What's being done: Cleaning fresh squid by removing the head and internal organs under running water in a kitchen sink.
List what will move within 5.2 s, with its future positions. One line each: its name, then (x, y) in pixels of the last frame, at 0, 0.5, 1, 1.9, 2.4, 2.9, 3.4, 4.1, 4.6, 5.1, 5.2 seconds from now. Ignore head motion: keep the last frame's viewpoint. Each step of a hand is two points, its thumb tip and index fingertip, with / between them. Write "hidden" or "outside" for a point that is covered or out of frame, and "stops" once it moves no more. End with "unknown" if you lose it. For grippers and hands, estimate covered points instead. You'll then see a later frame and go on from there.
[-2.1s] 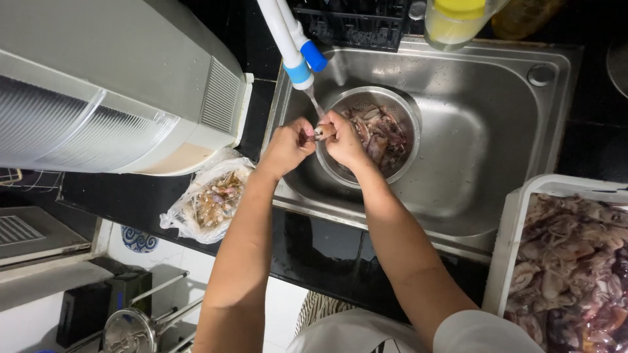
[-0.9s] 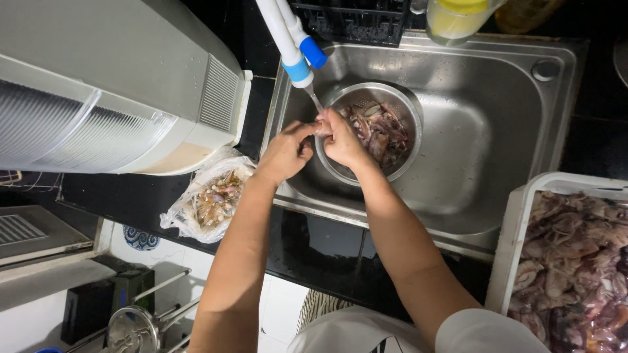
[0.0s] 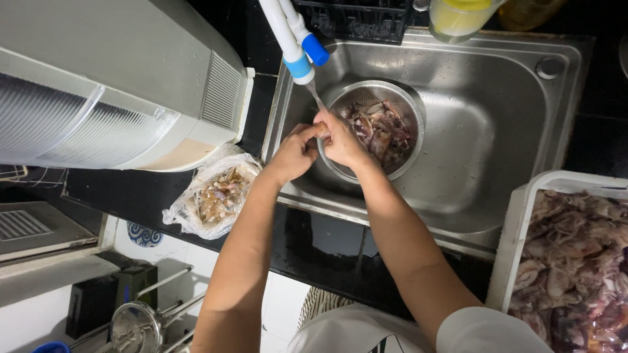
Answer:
small pinkish squid body: (322, 130) (319, 130) (318, 132) (318, 133) (322, 131) (329, 123) (333, 124) (333, 121) (334, 121) (334, 123) (329, 123)
left hand: (316, 150)/(325, 134) (315, 149)/(320, 134) (317, 147)/(320, 136) (321, 143)/(317, 137) (313, 142)/(310, 133) (335, 126)/(330, 122) (334, 122)/(328, 120) (325, 125)/(323, 123) (327, 127)/(325, 122) (321, 139)/(338, 126) (328, 140)/(340, 131)
right hand: (326, 139)/(310, 120) (325, 139)/(309, 121) (325, 139)/(310, 121) (323, 139)/(311, 120) (324, 134)/(317, 125) (332, 131)/(336, 118) (338, 131)/(336, 118) (336, 125)/(332, 122) (340, 119)/(329, 113) (335, 123)/(325, 116) (335, 126)/(323, 115)

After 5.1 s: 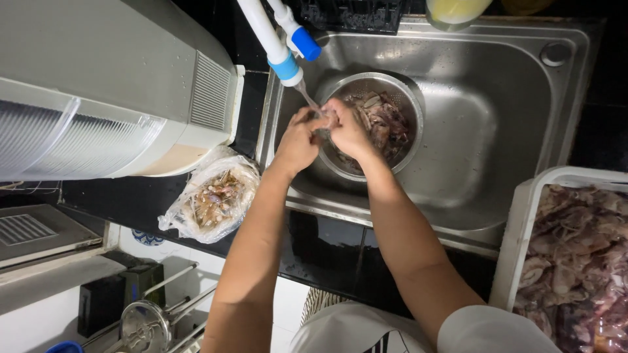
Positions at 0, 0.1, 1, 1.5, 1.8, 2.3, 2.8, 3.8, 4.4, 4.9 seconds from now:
left hand: (316, 136)/(333, 122) (323, 138)/(335, 127) (326, 138)/(322, 130) (324, 147)/(327, 130) (326, 140)/(327, 123) (322, 136)/(328, 124) (328, 138)/(329, 133) (324, 136)/(320, 127) (322, 134)/(318, 129) (317, 131)/(313, 127)
right hand: (330, 119)/(320, 112) (330, 122)/(318, 111) (320, 140)/(314, 104) (329, 142)/(320, 102) (332, 135)/(321, 107) (333, 134)/(321, 104) (333, 137)/(319, 104) (327, 133)/(317, 107) stops

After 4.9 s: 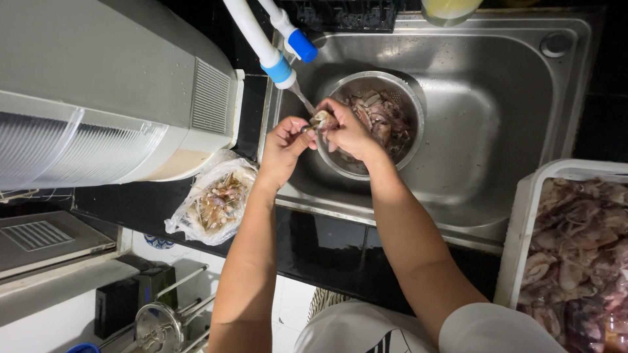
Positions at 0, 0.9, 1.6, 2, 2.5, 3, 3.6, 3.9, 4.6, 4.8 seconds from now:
thin brownish strand of squid innards: (307, 127) (294, 132) (311, 134) (308, 131) (309, 130) (311, 133) (309, 136) stops
left hand: (315, 132)/(311, 128) (290, 134)/(286, 129) (309, 142)/(309, 130) (311, 135)/(310, 127) (317, 136)/(310, 125) (317, 133)/(312, 129) (310, 131)/(309, 131) (306, 132)/(307, 132) (309, 139)/(305, 128) (311, 138)/(306, 130)
right hand: (326, 133)/(315, 115) (326, 129)/(317, 112) (318, 126)/(311, 118) (310, 137)/(311, 129) (312, 129)/(311, 123) (311, 125)/(312, 124) (310, 144)/(309, 134) (311, 139)/(310, 132) (306, 135)/(307, 134) (303, 137)/(305, 134)

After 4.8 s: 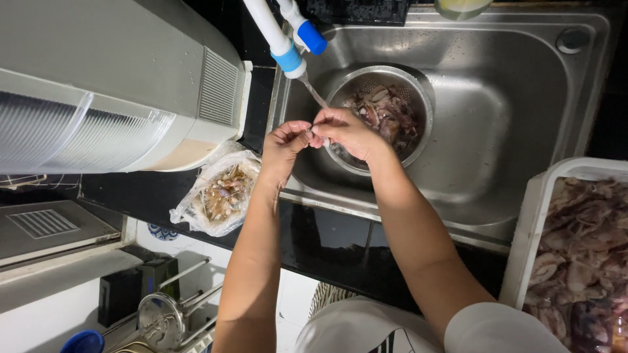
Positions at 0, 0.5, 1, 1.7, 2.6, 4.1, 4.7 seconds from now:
left hand: (318, 133)/(313, 124) (311, 129)/(309, 126) (312, 130)/(309, 126) (312, 130)/(309, 126) (308, 134)/(307, 130) (309, 132)/(309, 124) (301, 132)/(296, 117)

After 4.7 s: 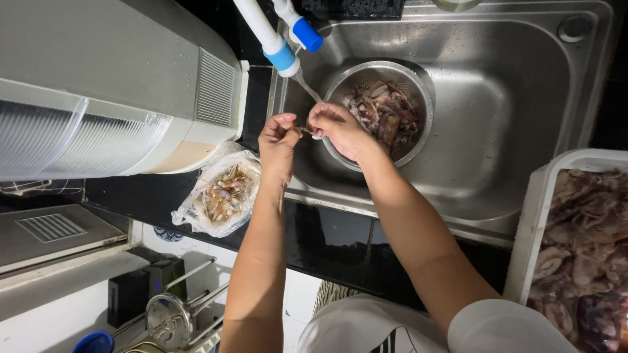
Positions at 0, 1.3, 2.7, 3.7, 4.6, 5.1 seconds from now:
thin brownish strand of squid innards: (304, 129) (305, 130) (303, 121) (300, 130) (218, 186) (215, 192)
left hand: (299, 130)/(294, 115) (304, 132)/(298, 111) (292, 128)/(286, 117) (284, 137)/(278, 127) (210, 191)/(210, 182) (195, 202)/(198, 189)
right hand: (306, 121)/(306, 117) (308, 123)/(308, 124) (320, 102)/(321, 105) (327, 99)/(318, 105) (384, 114)/(378, 114) (402, 114)/(393, 106)

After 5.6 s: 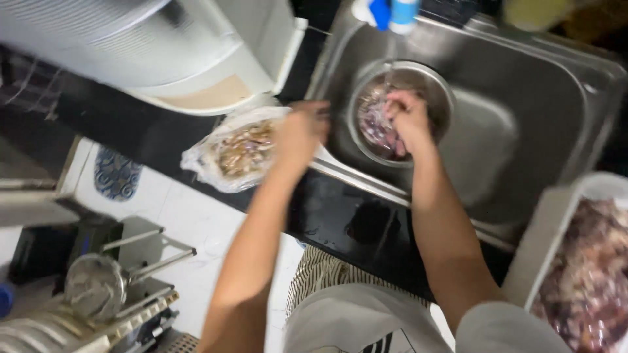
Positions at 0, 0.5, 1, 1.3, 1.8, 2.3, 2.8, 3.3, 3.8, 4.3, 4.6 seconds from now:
small purplish squid with tentacles: hidden hidden hidden hidden hidden (593, 274) (434, 128) (402, 108) (408, 113) (412, 119) (419, 116)
left hand: (320, 125)/(324, 109) (396, 108)/(382, 88) (393, 123)/(391, 115) (399, 122)/(396, 123) (403, 116)/(405, 114) (394, 101)/(400, 105) (398, 100)/(396, 95) (402, 107)/(407, 101) (408, 118)/(410, 113) (409, 115)/(412, 113) (413, 119)/(417, 115)
right hand: (387, 108)/(382, 100) (375, 116)/(377, 108) (385, 98)/(384, 110) (421, 118)/(425, 108) (617, 256)/outside (578, 274)/(586, 275) (436, 132)/(434, 124) (405, 105)/(398, 106) (406, 118)/(412, 110) (409, 117)/(415, 122) (416, 115)/(420, 119)

